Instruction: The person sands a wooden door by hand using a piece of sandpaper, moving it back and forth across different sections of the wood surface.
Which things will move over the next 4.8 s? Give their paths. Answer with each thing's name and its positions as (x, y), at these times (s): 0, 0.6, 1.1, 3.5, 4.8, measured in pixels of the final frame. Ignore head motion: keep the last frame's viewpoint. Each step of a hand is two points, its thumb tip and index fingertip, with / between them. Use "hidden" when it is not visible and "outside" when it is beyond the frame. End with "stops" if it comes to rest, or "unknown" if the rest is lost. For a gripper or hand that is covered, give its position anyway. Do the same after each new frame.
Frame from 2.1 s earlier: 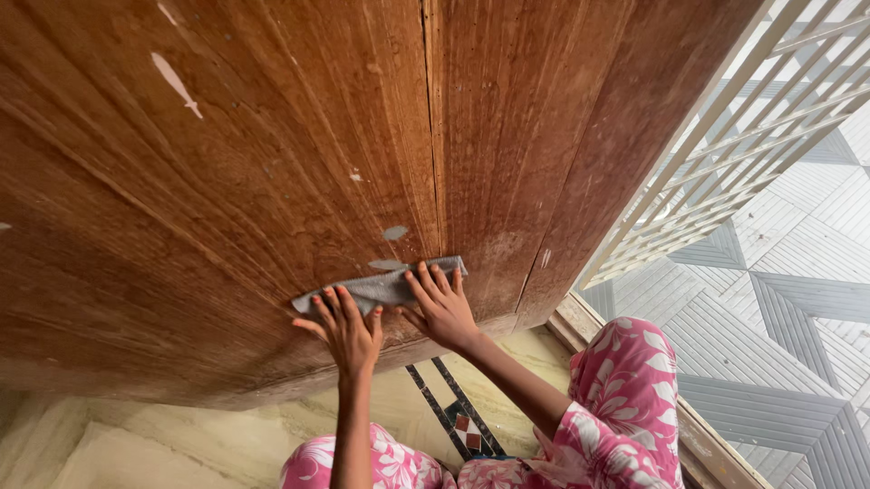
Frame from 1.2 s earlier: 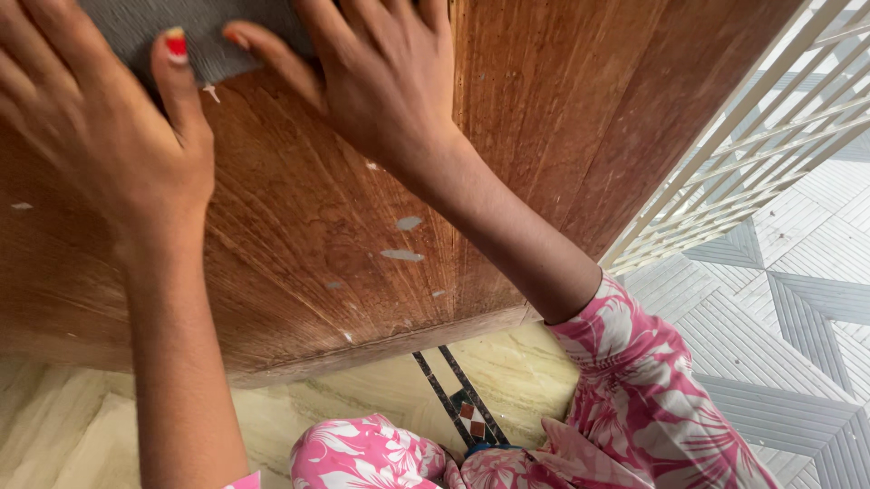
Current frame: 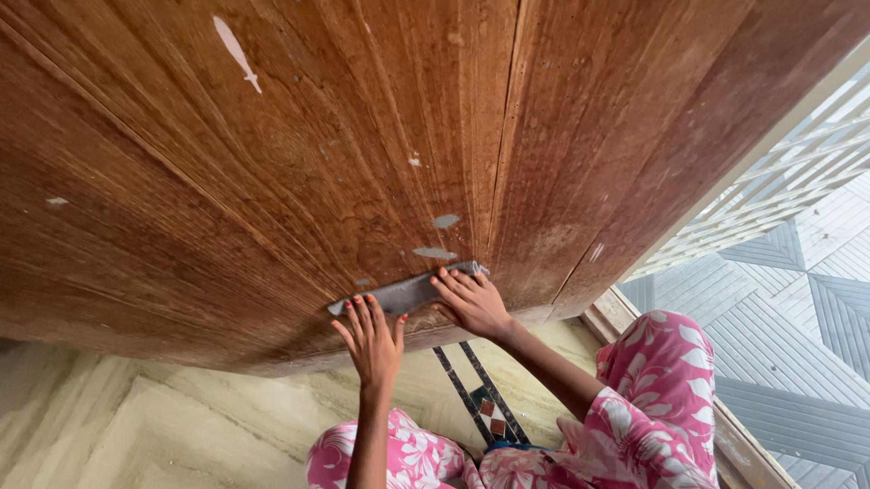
gray cloth-like sanding sheet: (405, 293) (274, 38) (328, 50) (410, 33) (467, 267)
left hand: (401, 318)/(368, 295) (246, 76)/outside (289, 89)/(215, 29) (381, 76)/outside (460, 302)/(430, 266)

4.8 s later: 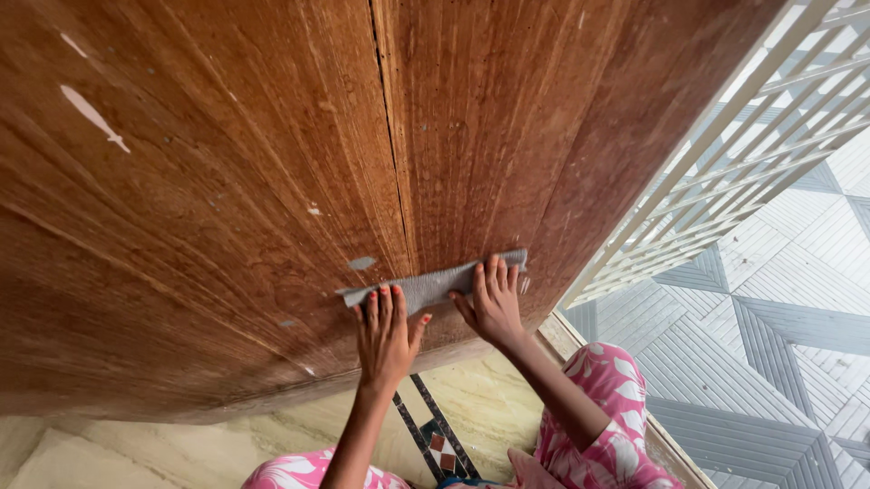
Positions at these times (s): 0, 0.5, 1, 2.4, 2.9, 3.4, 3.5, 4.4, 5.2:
gray cloth-like sanding sheet: (432, 285) (411, 54) (429, 95) (450, 203) (480, 169) (526, 117) (525, 155) (516, 292) (525, 289)
left hand: (426, 321)/(395, 285) (415, 102)/(331, 7) (421, 142)/(346, 63) (446, 255)/(404, 207) unknown

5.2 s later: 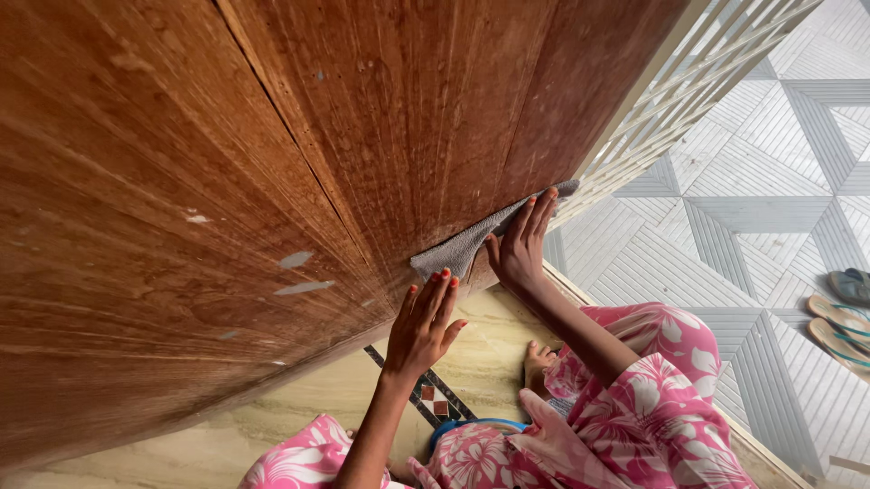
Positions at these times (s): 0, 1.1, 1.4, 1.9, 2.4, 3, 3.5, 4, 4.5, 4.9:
gray cloth-like sanding sheet: (476, 236) (369, 264) (268, 307) (300, 301) (427, 248) (492, 225) (431, 244) (306, 281) (277, 289) (371, 239)
left hand: (465, 320)/(450, 279) (367, 311)/(322, 281) (282, 329)/(216, 318) (320, 317)/(249, 316) (428, 305)/(382, 267) (482, 297)/(455, 249) (408, 302)/(372, 268) (293, 327)/(224, 306) (273, 303)/(202, 306) (372, 268)/(305, 251)
right hand: (485, 232)/(533, 199) (393, 298)/(405, 264) (358, 339)/(336, 311) (381, 315)/(363, 290) (483, 250)/(494, 217) (493, 234)/(546, 189) (421, 256)/(483, 208) (359, 320)/(371, 263) (336, 334)/(325, 281) (409, 281)/(425, 223)

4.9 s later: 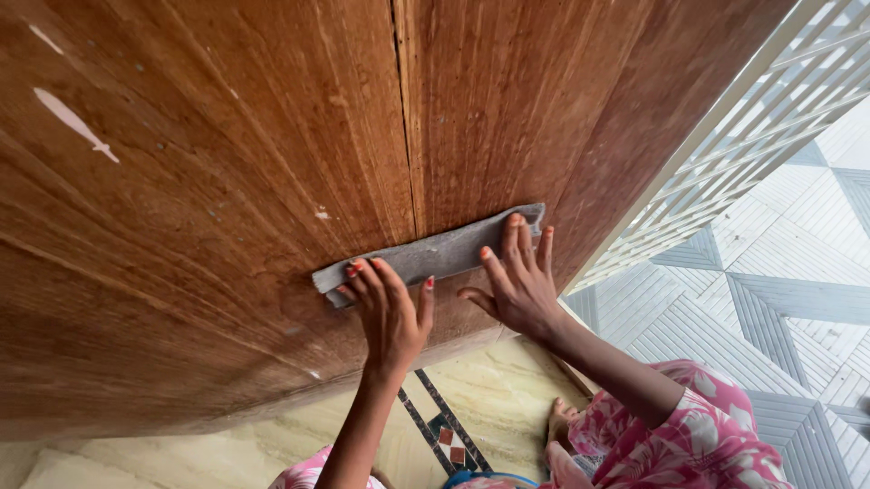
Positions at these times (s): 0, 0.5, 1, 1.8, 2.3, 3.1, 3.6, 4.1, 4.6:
gray cloth-like sanding sheet: (431, 255) (578, 233) (510, 238) (317, 284) (463, 237) (521, 237) (370, 286) (352, 299) (504, 259)
left hand: (426, 283)/(371, 260) (558, 297)/(545, 243) (498, 292)/(462, 244) (307, 298)/(244, 292) (445, 284)/(397, 250) (498, 304)/(470, 254) (368, 328)/(317, 300) (367, 317)/(304, 307) (475, 312)/(454, 277)
right hand: (461, 298)/(486, 245) (582, 251)/(653, 209) (514, 259)/(577, 208) (396, 348)/(403, 276) (503, 271)/(553, 211) (514, 253)/(577, 212) (412, 334)/(433, 270) (431, 342)/(433, 282) (534, 282)/(579, 234)

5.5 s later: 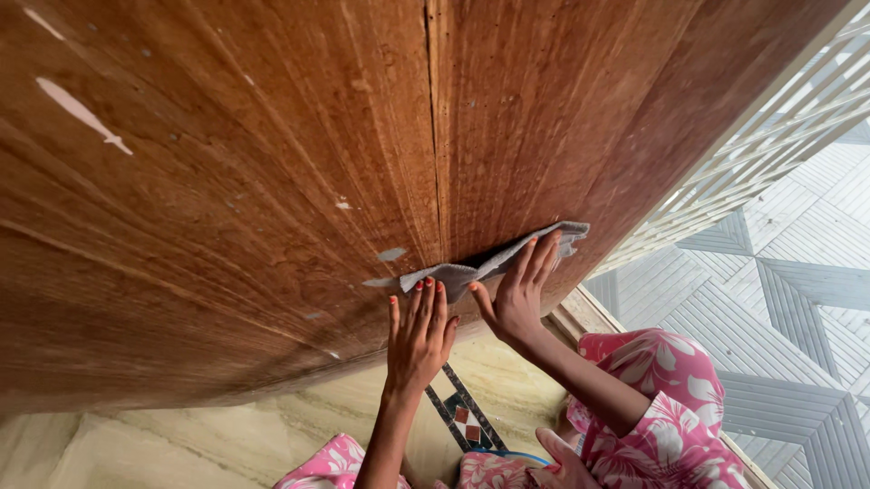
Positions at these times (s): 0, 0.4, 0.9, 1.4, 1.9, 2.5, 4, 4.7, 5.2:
gray cloth-like sanding sheet: (489, 266) (380, 295) (369, 305) (492, 277) (538, 274) (531, 272) (489, 260) (336, 304) (417, 290)
left hand: (455, 320)/(437, 287) (378, 335)/(329, 321) (401, 318)/(335, 308) (498, 326)/(456, 285) (541, 333)/(520, 277) (531, 326)/(512, 279) (474, 307)/(441, 269) (350, 321)/(281, 316) (442, 312)/(379, 293)
right hand: (469, 284)/(532, 242) (412, 352)/(433, 286) (432, 359)/(425, 304) (530, 303)/(567, 255) (565, 270)/(622, 235) (548, 278)/(560, 263) (479, 281)/(514, 247) (405, 359)/(395, 311) (478, 323)/(486, 278)

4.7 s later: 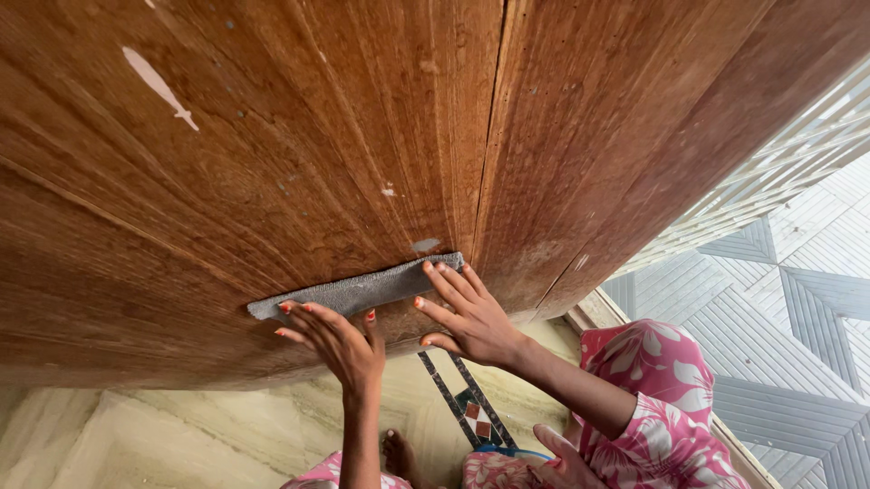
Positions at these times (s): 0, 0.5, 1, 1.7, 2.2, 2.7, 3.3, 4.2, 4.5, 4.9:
gray cloth-like sanding sheet: (357, 291) (435, 281) (558, 259) (519, 259) (396, 285) (379, 294) (549, 261) (491, 271) (414, 282) (353, 309)
left hand: (371, 309)/(305, 300) (459, 303)/(398, 282) (557, 322)/(521, 268) (516, 312)/(482, 268) (409, 319)/(354, 289) (399, 306)/(336, 296) (537, 328)/(505, 278) (482, 321)/(448, 283) (422, 322)/(370, 296) (363, 321)/(302, 314)
right hand: (423, 346)/(415, 299) (494, 315)/(504, 271) (585, 276)/(625, 239) (508, 281)/(568, 241) (433, 334)/(452, 288) (441, 332)/(444, 297) (567, 281)/(616, 237) (488, 295)/(533, 253) (446, 319)/(465, 271) (414, 354)/(395, 312)

